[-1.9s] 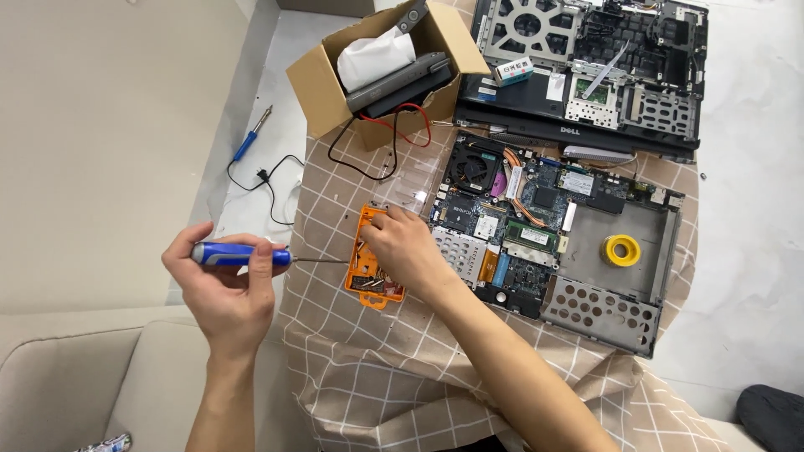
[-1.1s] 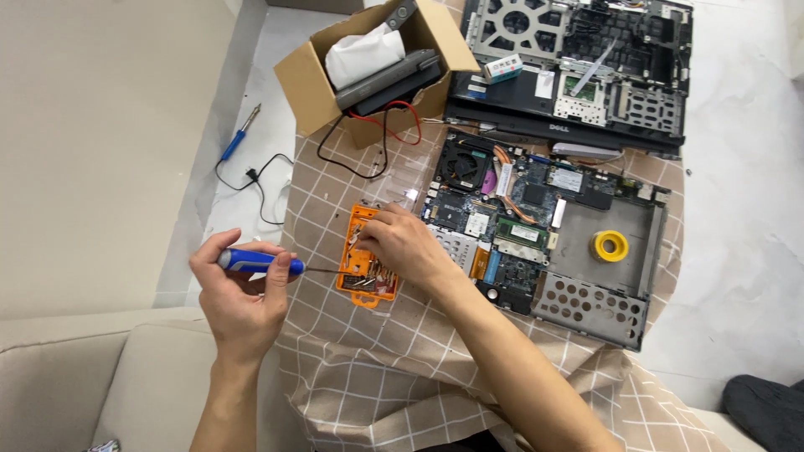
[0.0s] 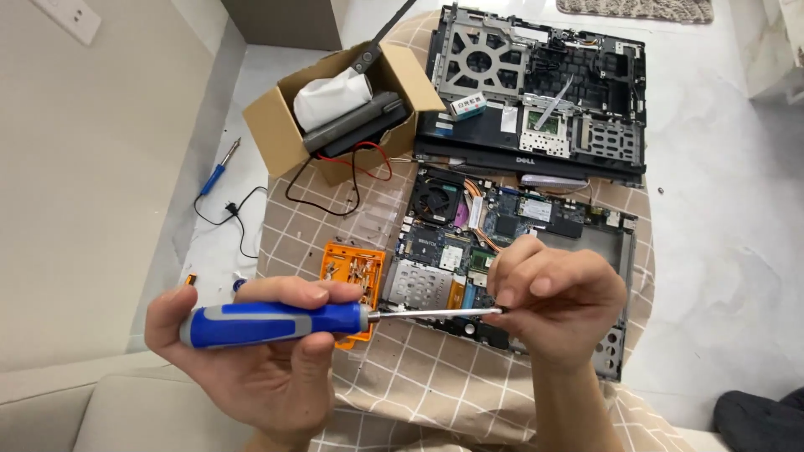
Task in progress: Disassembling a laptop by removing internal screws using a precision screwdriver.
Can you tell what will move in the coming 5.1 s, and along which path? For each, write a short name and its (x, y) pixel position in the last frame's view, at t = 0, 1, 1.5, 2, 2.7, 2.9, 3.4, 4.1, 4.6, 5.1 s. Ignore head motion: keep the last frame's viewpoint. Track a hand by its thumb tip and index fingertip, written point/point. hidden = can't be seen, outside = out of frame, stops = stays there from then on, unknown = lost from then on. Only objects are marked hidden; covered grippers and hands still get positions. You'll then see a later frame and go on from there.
blue and grey screwdriver: (333, 319) (329, 302) (329, 279) (368, 289) (383, 298) (385, 298) (389, 296) hidden hidden (398, 276)
tiny black screw: (504, 310) (489, 295) (463, 267) hidden hidden hidden hidden hidden hidden hidden
left hand: (322, 328)/(202, 298) (319, 309)/(211, 277) (331, 280)/(243, 262) (379, 299)/(351, 267) (395, 309)/(373, 279) (397, 308)/(375, 281) (402, 307)/(382, 281) (417, 294)/(435, 247) (403, 293)/(426, 264) (400, 290)/(399, 245)
right hand: (496, 322)/(537, 292) (490, 301)/(534, 259) (466, 276)/(495, 242) (427, 300)/(431, 251) (427, 294)/(424, 276) (427, 294)/(423, 275) (426, 296)/(423, 276) (417, 298)/(412, 281) (419, 304)/(406, 282) (416, 313)/(405, 273)

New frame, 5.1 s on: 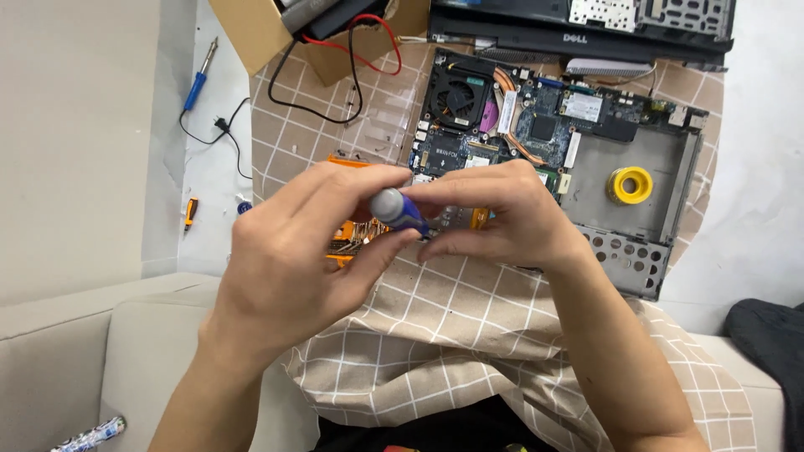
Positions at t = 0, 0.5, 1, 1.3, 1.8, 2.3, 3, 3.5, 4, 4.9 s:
blue and grey screwdriver: (404, 216) (393, 210) (341, 219) (208, 238) (285, 237) (280, 226) (260, 211) (277, 210) (293, 188) (233, 83)
orange screwdriver bit case: (357, 226) (357, 226) (357, 226) (357, 226) (353, 221) (348, 224) (329, 219) (333, 218) (339, 213) (327, 210)
open cardboard box with tools: (324, 29) (324, 29) (324, 29) (324, 29) (324, 29) (324, 29) (324, 29) (324, 29) (324, 29) outside
black Dell laptop top assembly: (582, 25) (582, 25) (582, 25) (582, 25) (582, 25) (582, 25) (582, 25) (582, 25) (582, 25) outside
left hand: (407, 234)/(405, 172) (394, 230)/(395, 173) (353, 235)/(334, 181) (241, 246)/(203, 179) (322, 218)/(325, 196) (319, 210)/(321, 187) (296, 210)/(309, 187) (303, 194)/(326, 176) (322, 177)/(326, 157) (340, 36)/outside
right hand: (429, 256)/(414, 207) (426, 235)/(408, 223) (391, 217)/(363, 193) (342, 201)/(311, 187) (355, 185)/(348, 173) (514, 137)/(518, 109) (518, 113)/(515, 94) (507, 114)/(507, 103) (626, 66)/outside (616, 51)/(653, 6)

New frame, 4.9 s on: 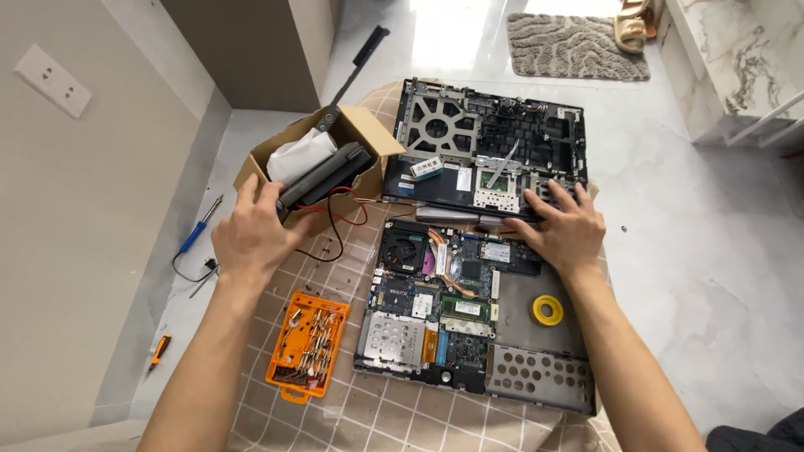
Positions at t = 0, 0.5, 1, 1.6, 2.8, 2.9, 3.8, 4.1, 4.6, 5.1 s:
blue and grey screwdriver: (239, 250) hidden hidden hidden (221, 398) (230, 390) (236, 385) (256, 337) (470, 303) (461, 296)
orange screwdriver bit case: (308, 345) (308, 345) (308, 345) (308, 345) (308, 345) (276, 363) (299, 352) (313, 337) stops
open cardboard box with tools: (317, 166) (303, 176) stops
tiny black screw: hidden hidden hidden hidden hidden hidden hidden hidden (596, 247) (582, 256)
left hand: (317, 217)/(281, 191) (418, 231)/(412, 211) (426, 205)/(429, 186) (426, 207)/(422, 196) (266, 380)/(267, 363) (266, 376)/(270, 359) (274, 375)/(276, 358) (280, 345)/(278, 318) (453, 384)/(435, 314) (448, 340)/(423, 301)
right hand: (511, 216)/(525, 191) (525, 236)/(535, 190) (528, 238)/(529, 206) (522, 243)/(526, 200) (365, 294)/(354, 292) (298, 358)/(291, 354) (281, 346)/(292, 343) (402, 267)/(400, 268) (597, 250)/(602, 240) (596, 262)/(594, 250)

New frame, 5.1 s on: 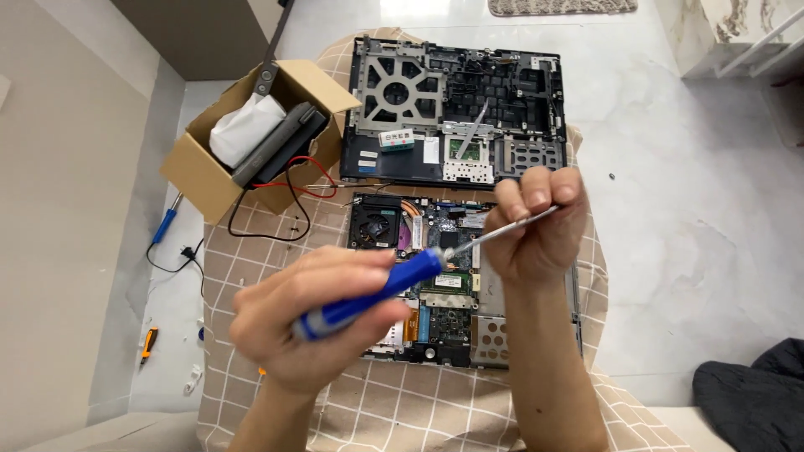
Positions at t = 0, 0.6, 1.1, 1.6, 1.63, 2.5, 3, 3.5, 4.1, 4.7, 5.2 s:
blue and grey screwdriver: (421, 266) (391, 274) (259, 318) (276, 352) (277, 353) (304, 351) (320, 343) (338, 334) (337, 343) (336, 341) hidden
tiny black screw: (557, 207) (503, 231) hidden hidden hidden hidden hidden hidden hidden hidden hidden
left hand: (409, 315)/(377, 276) (371, 280)/(373, 265) (246, 330)/(253, 310) (267, 368)/(256, 364) (268, 370)/(258, 363) (294, 356)/(291, 363) (311, 351)/(303, 361) (341, 346)/(341, 333) (316, 363)/(323, 341) (347, 355)/(326, 328) (313, 359)/(325, 343)
right hand: (572, 212)/(569, 199) (466, 254)/(454, 203) (365, 265)/(358, 256) (369, 338)/(364, 297) (370, 338)/(366, 296) (371, 333)/(366, 299) (367, 337)/(360, 307) (370, 342)/(366, 334) (361, 345)/(361, 338) stops

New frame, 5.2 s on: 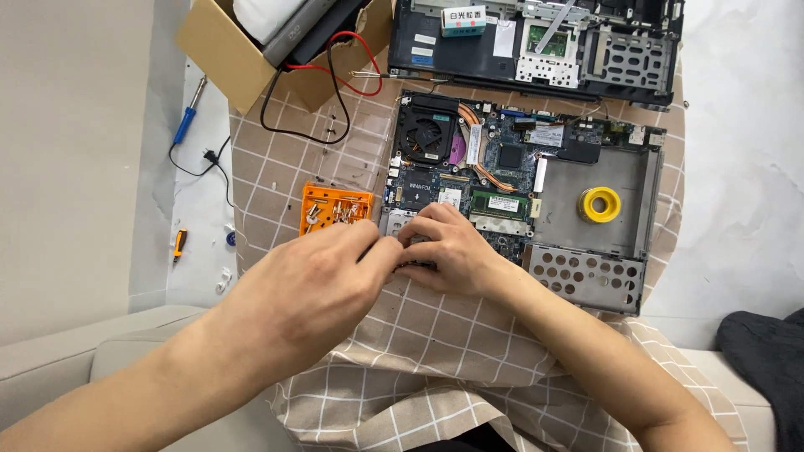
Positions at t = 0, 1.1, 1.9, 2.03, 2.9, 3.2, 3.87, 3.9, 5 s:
blue and grey screwdriver: hidden (238, 293) (344, 266) (353, 270) hidden hidden hidden hidden (330, 228)
left hand: (365, 279)/(380, 263) (210, 290)/(200, 277) (337, 288)/(335, 263) (337, 292)/(341, 275) (325, 274)/(330, 269) (328, 273)/(331, 271) (327, 263)/(329, 261) (328, 268)/(332, 261) (391, 247)/(400, 249)
right hand: (404, 268)/(400, 259) (395, 263)/(399, 259) (401, 263)/(403, 257) (401, 268)/(402, 264) (407, 269)/(393, 258) (391, 267)/(402, 266) (402, 266)/(395, 253) (403, 266)/(397, 252) (424, 260)/(418, 255)

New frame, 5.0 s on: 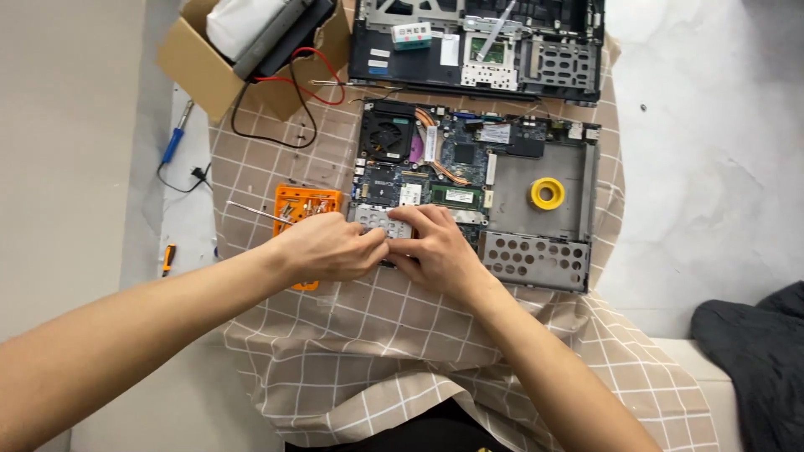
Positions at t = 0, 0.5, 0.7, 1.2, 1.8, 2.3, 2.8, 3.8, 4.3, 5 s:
blue and grey screwdriver: (301, 226) (309, 233) (312, 235) (319, 242) (309, 252) (316, 261) (327, 277) (321, 259) (317, 275) (237, 226)
left hand: (357, 241)/(366, 244) (360, 247)/(354, 249) (362, 245)/(353, 248) (368, 245)/(370, 245) (371, 258)/(376, 252) (370, 263)/(377, 256) (376, 259)/(376, 250) (370, 265)/(376, 255) (371, 260)/(377, 249) (281, 221)/(289, 208)

